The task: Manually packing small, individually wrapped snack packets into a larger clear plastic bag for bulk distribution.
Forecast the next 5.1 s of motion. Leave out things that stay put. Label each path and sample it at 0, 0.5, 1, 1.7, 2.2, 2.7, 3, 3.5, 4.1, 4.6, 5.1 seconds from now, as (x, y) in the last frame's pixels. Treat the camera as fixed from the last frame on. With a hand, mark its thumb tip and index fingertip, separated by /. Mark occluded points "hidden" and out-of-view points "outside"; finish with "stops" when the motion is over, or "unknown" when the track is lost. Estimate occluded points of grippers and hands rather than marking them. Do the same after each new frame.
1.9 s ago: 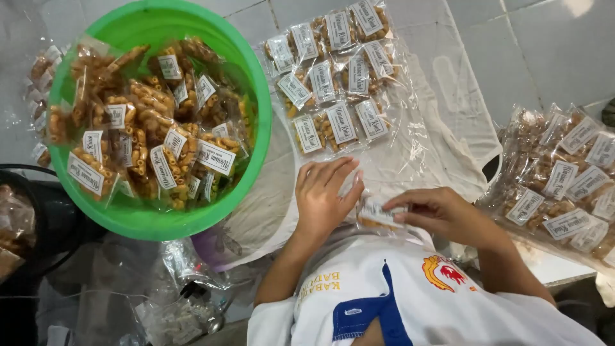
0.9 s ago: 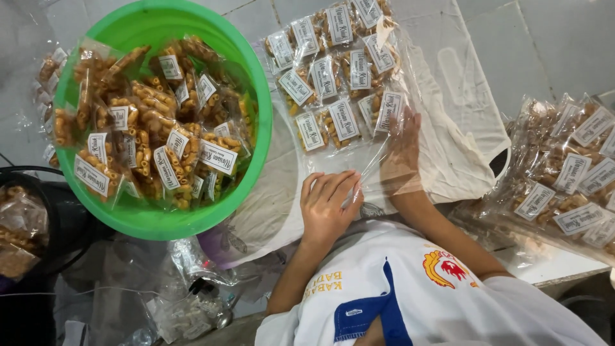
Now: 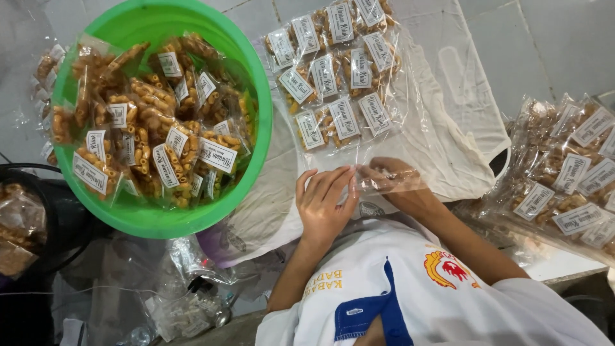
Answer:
small labelled snack packet: (377, 179) (377, 181) (373, 155) (390, 106) (391, 102) (393, 101) stops
left hand: (352, 176)/(354, 170) (350, 175)/(353, 171) (349, 177)/(351, 171) (354, 179)/(357, 173) (359, 180)/(361, 172) (365, 184)/(366, 174) (368, 185)/(367, 175) (367, 185)/(367, 176) (367, 186)/(368, 178) (369, 187)/(369, 177) (373, 192)/(372, 181)
right hand: (374, 182)/(361, 168) (376, 191)/(369, 177) (371, 180)/(362, 167) (376, 127)/(381, 116) (368, 142)/(367, 116) (348, 151)/(336, 125) (349, 152)/(355, 118) (354, 149)/(357, 123) (360, 140)/(371, 110) (362, 146)/(358, 130) (370, 140)/(366, 120)

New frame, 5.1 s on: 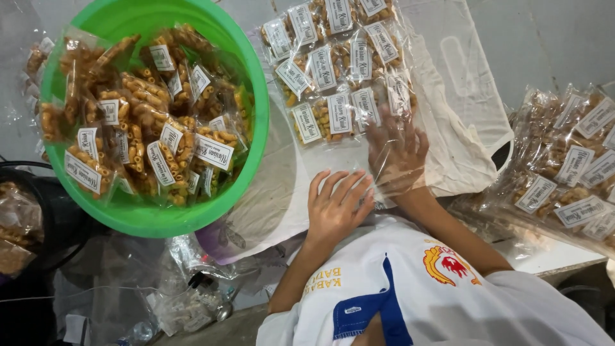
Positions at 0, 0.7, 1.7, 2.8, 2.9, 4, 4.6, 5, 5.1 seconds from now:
large clear bag filled with snack packets: (341, 94) (337, 95) (337, 95) (337, 95) (337, 95) (346, 84) (348, 77) stops
small labelled snack packet: (213, 151) (213, 153) (329, 192) (409, 184) (426, 207) (217, 171) stops
left hand: (374, 188)/(372, 177) (214, 166)/(202, 132) (319, 205)/(326, 162) (373, 206)/(362, 182) (361, 204)/(360, 182) (325, 159)/(302, 148) (310, 147)/(312, 143) stops
right hand: (370, 135)/(365, 114) (418, 240)/(391, 231) (368, 246)/(376, 196) (419, 185)/(413, 166) (441, 212)/(415, 161) (426, 124)/(432, 110) (440, 105)/(428, 99) (435, 104)/(431, 98) (430, 102)/(426, 94)

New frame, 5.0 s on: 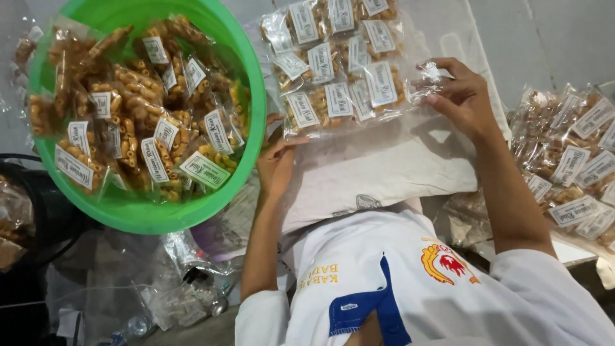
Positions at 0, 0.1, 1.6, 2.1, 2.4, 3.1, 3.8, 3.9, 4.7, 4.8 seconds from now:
large clear bag filled with snack packets: (338, 71) (337, 71) (337, 63) (334, 63) (334, 64) (335, 58) (334, 60) (335, 64) stops
small labelled snack packet: (382, 84) (380, 90) (387, 97) (387, 97) (387, 97) (387, 97) (386, 89) (384, 96) stops
left hand: (298, 148)/(305, 141) (299, 147)/(306, 141) (371, 128)/(370, 115) (386, 136)/(377, 99) (385, 135)/(377, 102) (372, 83)/(361, 49) (293, 118)/(289, 110) (289, 110)/(280, 106) (134, 282)/(128, 268) (142, 286)/(136, 277)
right hand: (427, 103)/(422, 96) (422, 101)/(418, 93) (402, 39)/(407, 40) (393, 48)/(399, 38) (392, 46)/(398, 40) (399, 40)/(397, 41) (406, 75)/(414, 85) (401, 82)/(414, 79) (480, 96)/(495, 69) (509, 93)/(523, 68)

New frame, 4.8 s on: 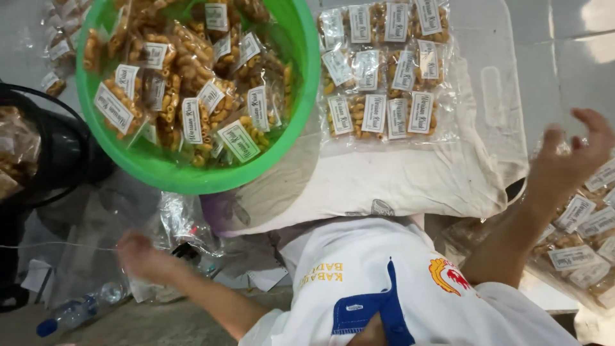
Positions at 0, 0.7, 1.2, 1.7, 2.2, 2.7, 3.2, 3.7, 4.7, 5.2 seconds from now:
large empty clear plastic bag: (111, 264) (121, 245) (110, 241) (162, 277) (484, 75) (466, 90) (475, 137) (443, 159) (473, 98) (450, 105)
left hand: (139, 248)/(135, 238) (173, 231)/(147, 234) (107, 232)/(110, 239) (132, 246)/(99, 273) outside (421, 154)/(433, 124) (384, 201)/(399, 201) (329, 196)/(350, 193) (463, 173)/(472, 145) (404, 155)/(408, 150)
right hand: (551, 132)/(573, 110) (554, 121)/(572, 103) (528, 119)/(538, 98) (412, 241)/(443, 115) (512, 63)/(492, 49) (551, 62)/(518, 38) outside/(539, 55) (533, 99)/(520, 99) (531, 144)/(530, 124) (545, 154)/(511, 170)

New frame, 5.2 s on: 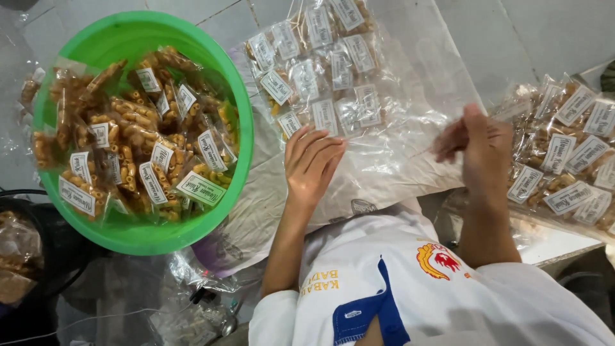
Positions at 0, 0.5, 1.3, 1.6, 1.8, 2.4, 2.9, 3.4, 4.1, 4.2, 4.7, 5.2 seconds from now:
large empty clear plastic bag: (360, 91) (352, 92) (360, 81) (366, 80) (357, 94) (354, 89) (348, 95) (355, 99) (368, 104) (366, 105) (357, 108) (349, 106)
small labelled snack packet: hidden hidden (220, 123) (223, 114) (203, 93) (328, 95) (399, 175) (380, 160) (347, 120) (346, 118) (324, 116) (304, 108)
left hand: (343, 148)/(341, 144) (350, 159)/(353, 154) (371, 161)/(376, 144) (374, 158)/(376, 144) (374, 158)/(376, 144) (365, 160)/(369, 148) (350, 147)/(353, 123) (361, 152)/(363, 125) (370, 195)/(376, 177) (354, 187)/(354, 167) (345, 186)/(317, 161) (346, 188)/(316, 159)
right hand: (473, 108)/(450, 131) (447, 127)/(407, 127) (249, 118)/(220, 120) (237, 111)/(228, 113) (223, 94)/(219, 74) (349, 105)/(321, 55) (425, 200)/(432, 195) (399, 155)/(393, 150) (354, 161)/(341, 135) (351, 159)/(341, 135) (344, 148)/(333, 129) (330, 139)/(311, 115)

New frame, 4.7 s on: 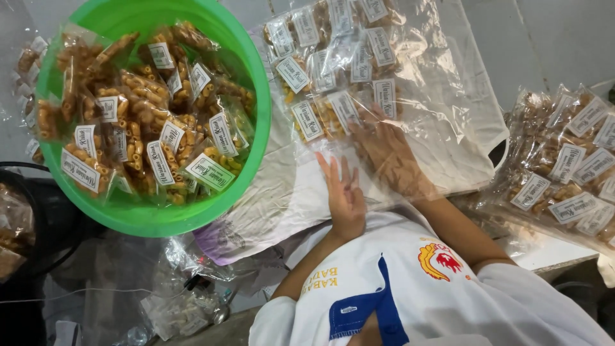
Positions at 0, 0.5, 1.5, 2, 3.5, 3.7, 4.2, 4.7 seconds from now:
large empty clear plastic bag: (377, 106) (368, 103) (367, 106) (370, 104) (355, 110) stops
small labelled snack packet: (343, 111) (324, 101) (300, 77) (293, 67) (285, 71) stops
small labelled snack packet: (194, 37) (194, 37) (194, 37) (194, 37) (194, 37) (194, 40) (194, 48) (335, 189)
left hand: (357, 185)/(331, 156) (358, 187)/(329, 154) (360, 200)/(336, 166) (375, 218)/(361, 173) (304, 103)/(309, 85) (174, 47)/(176, 28) (185, 54)/(180, 45) (318, 217)/(314, 231)
right hand: (359, 146)/(349, 126) (345, 136)/(329, 109) (328, 122)/(305, 96) (318, 92)/(306, 72) (560, 257)/(524, 236) (542, 237)/(508, 215) (521, 226)/(485, 204) (369, 232)/(355, 145)

